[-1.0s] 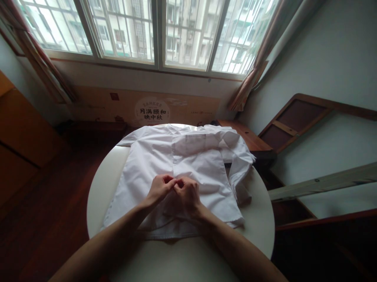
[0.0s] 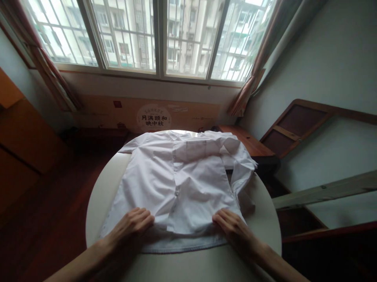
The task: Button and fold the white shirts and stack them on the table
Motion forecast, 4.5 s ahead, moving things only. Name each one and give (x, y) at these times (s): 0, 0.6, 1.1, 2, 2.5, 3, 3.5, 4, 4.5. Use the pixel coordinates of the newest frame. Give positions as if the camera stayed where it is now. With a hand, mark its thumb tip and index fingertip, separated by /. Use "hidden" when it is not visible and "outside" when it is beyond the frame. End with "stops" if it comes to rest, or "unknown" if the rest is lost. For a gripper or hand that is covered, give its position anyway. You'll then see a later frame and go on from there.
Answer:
white button-up shirt: (177, 182) (175, 187) (173, 183) (172, 184) (175, 183) (173, 177) (170, 182) (171, 184) (168, 183)
left hand: (149, 222)/(148, 229) (126, 158)/(121, 161) (121, 140)/(119, 142) (142, 142)/(153, 133) (145, 135)/(146, 135) (143, 131)/(146, 127) (144, 162)/(142, 146) (125, 148)/(124, 144) (121, 141)/(117, 133)
right hand: (220, 221)/(218, 228) (205, 189)/(199, 182) (188, 163)/(188, 155) (184, 174)/(177, 166) unknown

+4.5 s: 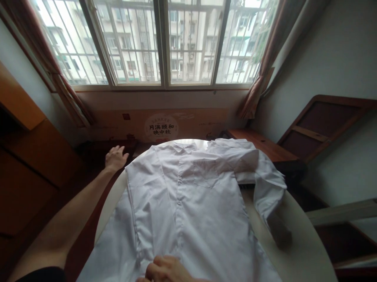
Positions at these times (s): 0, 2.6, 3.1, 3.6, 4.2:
white button-up shirt: (180, 202) hidden (190, 204) (190, 204) (190, 201)

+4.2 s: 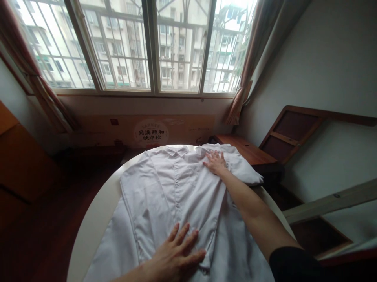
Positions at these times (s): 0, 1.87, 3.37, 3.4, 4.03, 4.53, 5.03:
white button-up shirt: (178, 207) (178, 208) (185, 201) (184, 201) (182, 198) (186, 196) (187, 205)
left hand: outside/(207, 255) (131, 175)/(132, 168) (165, 157)/(159, 152) (166, 157)/(160, 152) (168, 160)/(167, 156) (164, 160)/(165, 155) (168, 160)/(169, 159)
right hand: (204, 163)/(206, 155) outside (166, 167)/(164, 165) (167, 164)/(165, 162) (164, 154)/(166, 150) (147, 244)/(141, 218) (182, 227)/(177, 208)

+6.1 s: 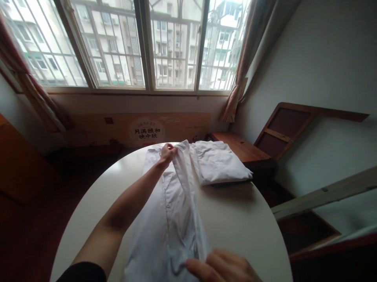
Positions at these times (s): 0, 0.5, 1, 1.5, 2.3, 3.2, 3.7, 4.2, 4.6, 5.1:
white button-up shirt: (168, 205) (166, 206) (167, 192) (171, 191) (168, 194) (162, 214) (162, 211) (159, 233) (168, 183) (170, 189)
left hand: (178, 152)/(176, 150) (168, 159)/(166, 159) (168, 153)/(169, 151) (171, 145)/(171, 147) (174, 178)/(173, 167) (167, 196)/(170, 183) outside outside (150, 150)/(149, 152) (163, 163)/(163, 158)

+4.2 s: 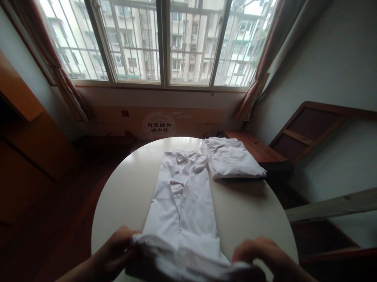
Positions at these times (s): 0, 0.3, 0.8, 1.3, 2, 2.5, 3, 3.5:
white button-up shirt: (183, 208) (185, 171) (183, 179) (182, 177) (183, 179) (189, 177) (231, 157) (236, 156)
left hand: (140, 249)/(145, 254) (170, 140)/(168, 142) (178, 155)/(178, 150) (178, 159)/(173, 152) (167, 176)/(161, 170) (175, 170)/(175, 159) unknown
right hand: (243, 272)/(237, 263) (209, 140)/(208, 140) (184, 153)/(186, 146) (185, 164)/(194, 155) (205, 184)/(206, 178) (211, 177)/(205, 164) (254, 156)/(257, 153) (317, 176)/(290, 151)

